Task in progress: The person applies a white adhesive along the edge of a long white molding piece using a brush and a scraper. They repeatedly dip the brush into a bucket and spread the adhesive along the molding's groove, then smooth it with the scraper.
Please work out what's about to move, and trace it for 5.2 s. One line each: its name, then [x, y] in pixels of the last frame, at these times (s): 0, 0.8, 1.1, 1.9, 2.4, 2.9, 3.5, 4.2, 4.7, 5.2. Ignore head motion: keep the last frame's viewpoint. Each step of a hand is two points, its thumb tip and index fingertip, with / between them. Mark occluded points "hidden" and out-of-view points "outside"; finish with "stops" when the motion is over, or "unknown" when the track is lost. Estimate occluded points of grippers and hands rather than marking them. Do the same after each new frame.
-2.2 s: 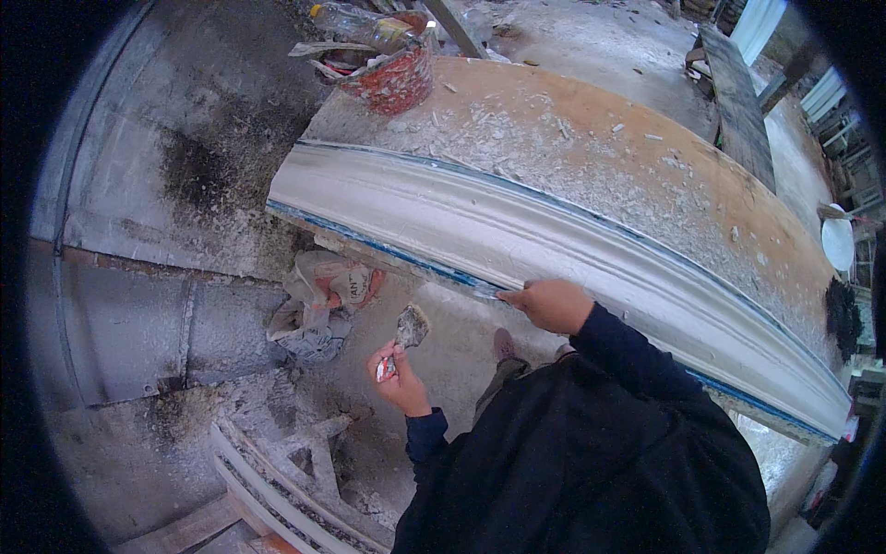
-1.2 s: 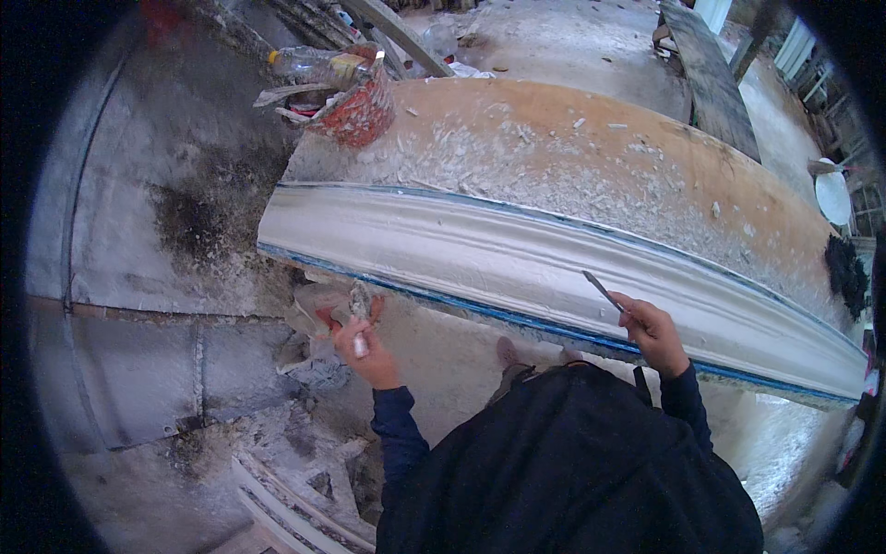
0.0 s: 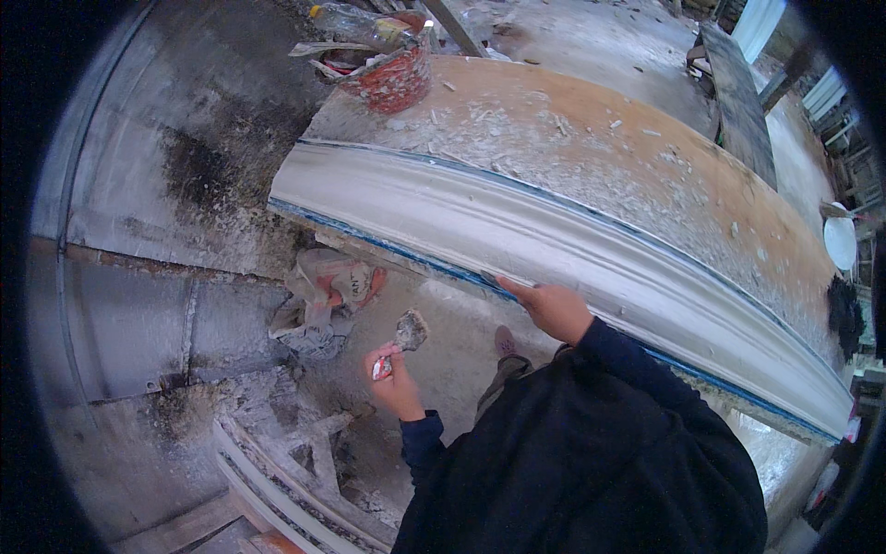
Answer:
paintbrush with red and white handle: [401, 342] [493, 303] [338, 317] [440, 344] [580, 316] [396, 282] [435, 296] [475, 302] [428, 350] [363, 308]
dark metal scraper: [498, 284] [617, 296] [587, 320] [537, 277] [623, 296] [613, 295] [646, 291] [680, 312] [619, 338] [454, 272]
left hand: [396, 350]/[389, 352] [484, 316]/[481, 312] [338, 318]/[337, 319] [446, 341]/[438, 340] [571, 312]/[566, 305] [389, 285]/[388, 284] [443, 303]/[437, 303] [473, 305]/[463, 305] [400, 367]/[392, 369] [340, 321]/[330, 326]
right hand: [528, 304]/[503, 278] [635, 329]/[628, 290] [610, 343]/[593, 314] [566, 298]/[543, 267] [639, 326]/[633, 291] [640, 328]/[626, 289] [665, 327]/[658, 287] [698, 343]/[689, 308] [640, 351]/[622, 331] [484, 290]/[457, 270]

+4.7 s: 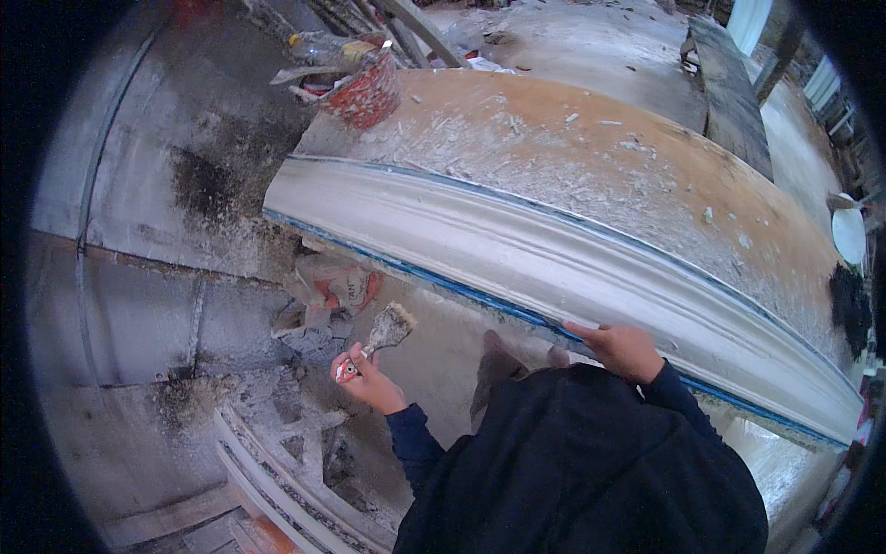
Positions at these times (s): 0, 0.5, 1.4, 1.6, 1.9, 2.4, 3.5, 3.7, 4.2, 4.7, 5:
paintbrush with red and white handle: [378, 338] [329, 301] [301, 261] [301, 270] [294, 286] [307, 269] [307, 300] [310, 290] [314, 288] [293, 304] [281, 299]
dark metal scraper: [566, 331] [406, 268] [401, 266] [358, 244] [346, 231] [442, 275] [407, 264] [438, 278] [406, 268] [325, 273] [392, 265]
left hand: [350, 351]/[347, 354] [308, 311]/[303, 317] [286, 271]/[278, 272] [284, 281]/[278, 281] [279, 296]/[273, 300] [290, 280]/[284, 281] [291, 311]/[286, 315] [293, 300]/[288, 303] [296, 299]/[290, 303] [276, 321]/[272, 325] [263, 319]/[260, 322]
right hand: [591, 345]/[569, 323] [432, 284]/[409, 266] [424, 278]/[398, 261] [379, 256]/[359, 239] [362, 240]/[347, 223] [464, 295]/[444, 268] [414, 276]/[401, 258] [450, 294]/[445, 279] [424, 279]/[416, 270] [345, 275]/[343, 271] [408, 274]/[404, 264]

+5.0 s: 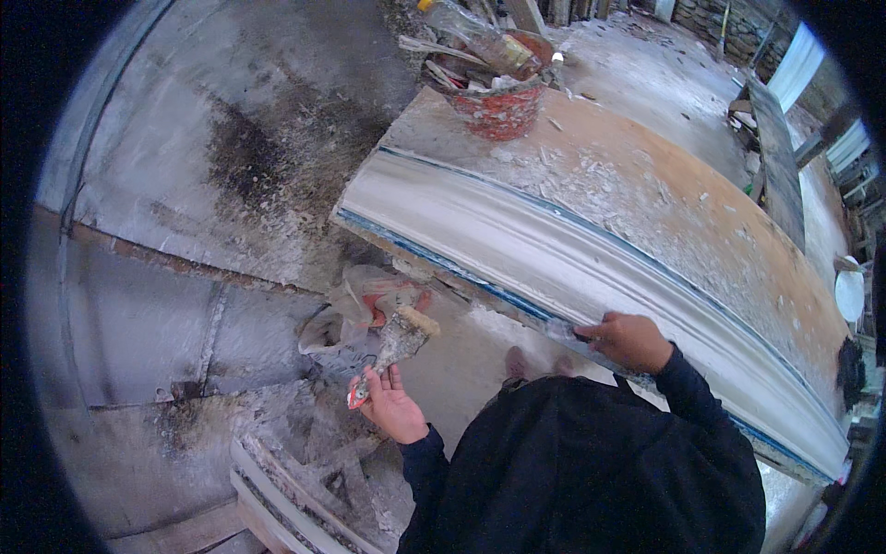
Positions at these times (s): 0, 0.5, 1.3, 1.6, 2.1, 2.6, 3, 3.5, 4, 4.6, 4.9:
paintbrush with red and white handle: [393, 349] [430, 335] [459, 337] [568, 331] [437, 293] [427, 301] [581, 345] [457, 304] [466, 294] [431, 270] [302, 233]
dark metal scraper: [569, 331] [563, 329] [502, 277] [604, 291] [622, 300] [627, 300] [626, 300] [638, 307] [632, 300] [531, 255] [506, 262]
left hand: [369, 377]/[356, 376] [403, 356]/[389, 354] [439, 346]/[431, 335] [548, 327]/[545, 322] [437, 301]/[428, 302] [442, 309]/[434, 310] [568, 347]/[562, 344] [462, 313]/[454, 313] [460, 297]/[454, 299] [420, 269]/[412, 266] [310, 231]/[305, 236]
right hand: [593, 345]/[582, 331] [584, 347]/[572, 333] [523, 286]/[514, 280] [616, 310]/[607, 297] [634, 324]/[627, 307] [639, 326]/[633, 306] [640, 328]/[633, 307] [650, 335]/[642, 313] [645, 327]/[637, 305] [548, 286]/[539, 263] [518, 289]/[514, 269]

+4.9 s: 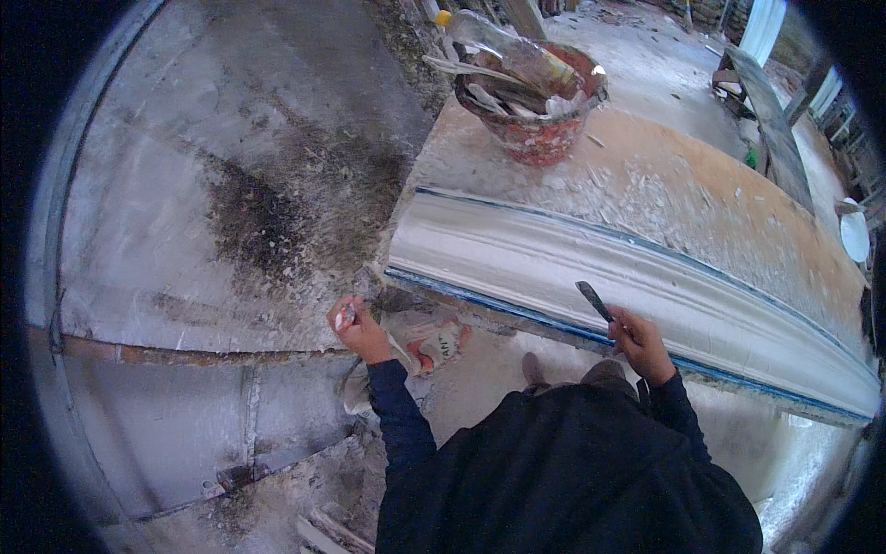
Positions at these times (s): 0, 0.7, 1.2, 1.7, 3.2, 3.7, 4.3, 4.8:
paintbrush with red and white handle: [356, 301] [331, 315] [396, 373] [456, 361] [452, 355] [462, 344] [469, 337] [473, 343]
dark metal scraper: [597, 302] [620, 336] [477, 290] [523, 282] [590, 325] [651, 349] [617, 336] [629, 340]
left hand: [365, 296]/[359, 302] [338, 308]/[334, 311] [399, 367]/[394, 369] [451, 363]/[445, 364] [442, 361]/[437, 359] [452, 347]/[447, 348] [458, 339]/[453, 338] [458, 349]/[453, 348]
right hand: [614, 329]/[606, 308] [641, 347]/[633, 338] [500, 303]/[496, 296] [541, 303]/[538, 279] [609, 346]/[596, 316] [670, 367]/[657, 339] [642, 356]/[629, 329] [650, 362]/[642, 332]

